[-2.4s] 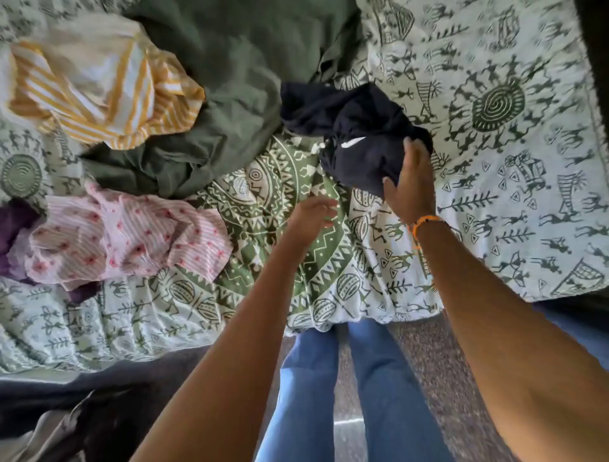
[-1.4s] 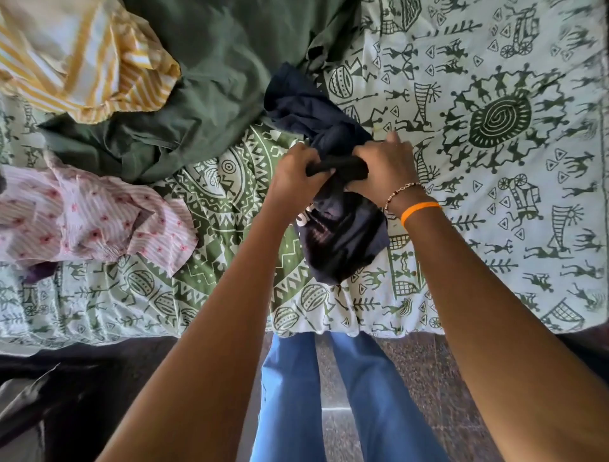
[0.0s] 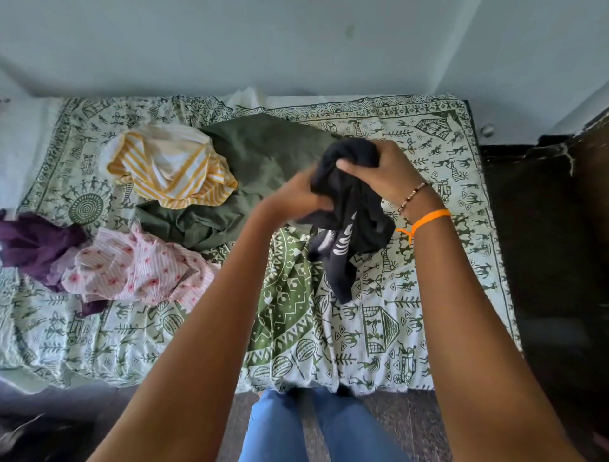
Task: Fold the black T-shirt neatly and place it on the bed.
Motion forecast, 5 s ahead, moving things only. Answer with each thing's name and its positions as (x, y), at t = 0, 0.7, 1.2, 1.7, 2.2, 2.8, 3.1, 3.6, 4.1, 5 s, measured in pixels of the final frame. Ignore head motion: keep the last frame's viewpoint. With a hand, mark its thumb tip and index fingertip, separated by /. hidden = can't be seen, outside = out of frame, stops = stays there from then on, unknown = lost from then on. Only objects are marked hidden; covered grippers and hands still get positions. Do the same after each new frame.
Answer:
black NASA T-shirt: (352, 210) (353, 230) (359, 260) (381, 415) (370, 293) (349, 259) (352, 260) (354, 282) (359, 295) (359, 275)
left hand: (335, 209)/(334, 186) (316, 220)/(317, 208) (313, 268)/(297, 247) (308, 373)/(307, 375) (302, 221)/(302, 207) (301, 316)/(290, 308) (318, 316)/(308, 325) (285, 316)/(291, 325) (303, 356)/(302, 354) (355, 296)/(358, 292)
right hand: (336, 165)/(335, 154) (395, 198)/(376, 182) (393, 247)/(399, 228) (446, 372)/(438, 368) (428, 233)/(428, 219) (386, 308)/(388, 300) (358, 312)/(354, 315) (388, 328)/(386, 317) (411, 350)/(411, 349) (427, 276)/(431, 273)

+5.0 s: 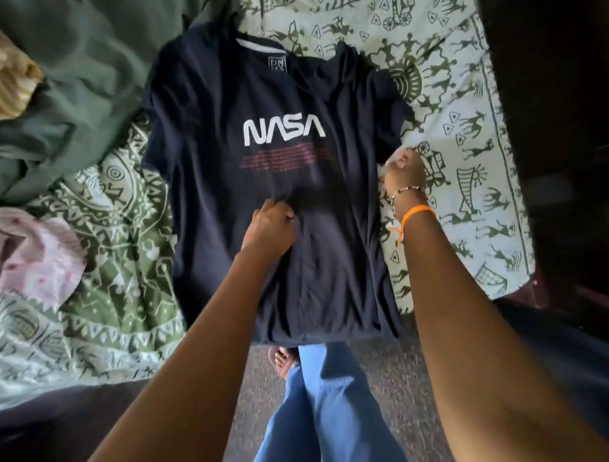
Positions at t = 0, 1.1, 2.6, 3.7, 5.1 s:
black NASA T-shirt: (284, 189) (337, 156) (209, 145) (245, 141) (294, 224)
left hand: (285, 222)/(291, 214) (342, 40)/outside (105, 101)/(102, 94) (124, 170)/(117, 171) (190, 375)/(164, 369)
right hand: (390, 164)/(395, 158) (461, 52)/(492, 22) (129, 16)/(120, 17) (140, 81)/(126, 77) (437, 305)/(439, 298)

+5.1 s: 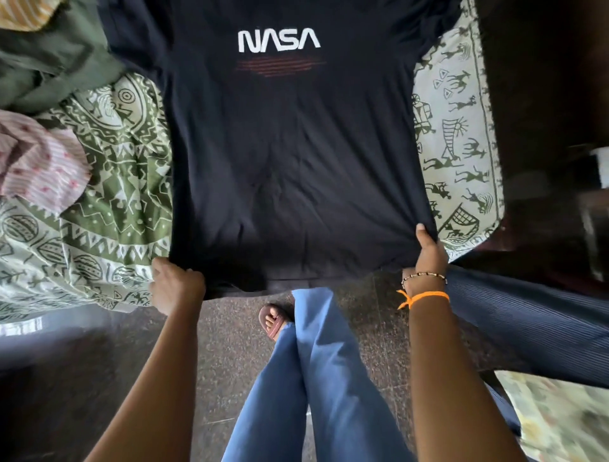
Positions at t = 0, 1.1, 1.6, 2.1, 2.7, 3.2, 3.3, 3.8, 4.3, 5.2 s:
black NASA T-shirt: (297, 133) (286, 114) (288, 95) (244, 86) (232, 112) (228, 105) (223, 104) (222, 115) (213, 134) (223, 106)
left hand: (189, 273)/(164, 266) (416, 204)/(396, 192) (395, 185)/(402, 177) (287, 239)/(298, 220) (224, 255)/(225, 244) (221, 206)/(217, 208) (219, 206)/(218, 208) (233, 234)/(212, 245) (199, 226)/(181, 225) (209, 228)/(197, 224)
right hand: (417, 225)/(419, 224) (420, 60)/(421, 38) (415, 1)/outside outside (202, 46)/(170, 20) outside outside (195, 89)/(189, 50) (122, 74)/(117, 40) outside

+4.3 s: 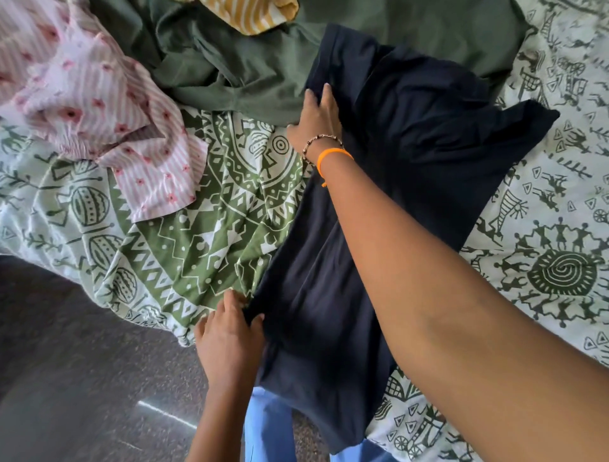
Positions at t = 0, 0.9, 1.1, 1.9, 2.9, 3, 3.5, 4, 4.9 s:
black NASA T-shirt: (343, 252) (379, 248) (400, 235) (411, 244) (408, 264) (414, 263) (434, 215) (429, 206) (425, 207)
left hand: (260, 321)/(243, 306) (275, 351)/(270, 353) (333, 403)/(333, 386) (326, 371)/(324, 344) (304, 378)/(305, 372) (324, 336)/(314, 306) (363, 280)/(385, 251) (385, 217)/(378, 198) (467, 108)/(458, 104)
right hand: (292, 124)/(310, 90) (409, 99)/(397, 64) (462, 133)/(487, 93) (438, 227)/(459, 216) (376, 387)/(381, 386) (395, 353)/(410, 363) (407, 283)/(421, 258) (441, 241)/(451, 243) (493, 139)/(503, 143)

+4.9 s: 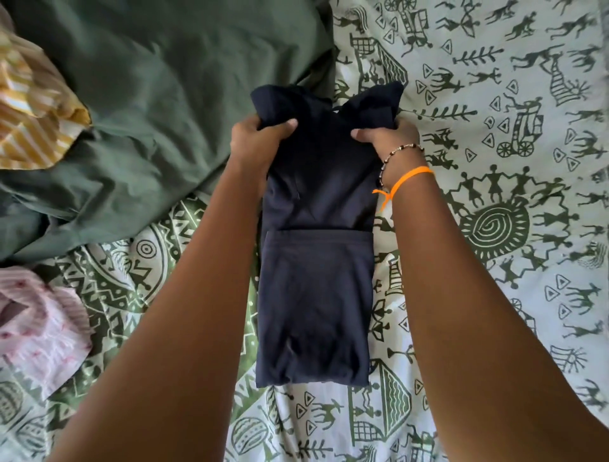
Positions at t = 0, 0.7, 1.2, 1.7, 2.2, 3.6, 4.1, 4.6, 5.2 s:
black NASA T-shirt: (319, 233) (326, 296) (326, 291) (326, 294) (321, 294) (317, 300) (316, 312) (485, 318) (483, 317)
left hand: (295, 125)/(287, 123) (248, 368)/(269, 363) (286, 397)/(293, 402) (283, 270)/(271, 274) (283, 315)/(262, 322) (259, 339)/(247, 337) (288, 357)/(288, 347) (456, 433)/(444, 368) (484, 394)/(474, 336)
right hand: (351, 131)/(370, 123) (380, 368)/(370, 348) (378, 373)/(382, 354) (372, 257)/(384, 259) (369, 300)/(376, 326) (369, 322)/(371, 315) (340, 353)/(336, 341) (550, 416)/(564, 382) (518, 359)/(548, 332)

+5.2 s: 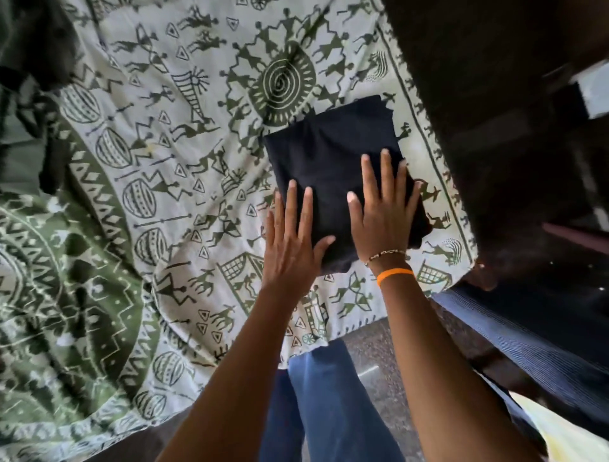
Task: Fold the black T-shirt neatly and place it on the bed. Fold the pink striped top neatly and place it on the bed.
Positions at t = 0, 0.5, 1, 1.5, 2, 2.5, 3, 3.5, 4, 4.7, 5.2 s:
black NASA T-shirt: (343, 176) (359, 179) stops
pink striped floral top: outside outside outside outside outside outside (128, 244) (88, 261) (104, 255) (84, 248) (91, 253)
left hand: (332, 233)/(305, 190) (262, 239)/(249, 213) (48, 290)/(51, 274) outside outside outside outside outside unknown
right hand: (350, 190)/(366, 155) (316, 210)/(310, 191) (74, 257)/(71, 261) outside outside outside outside outside unknown

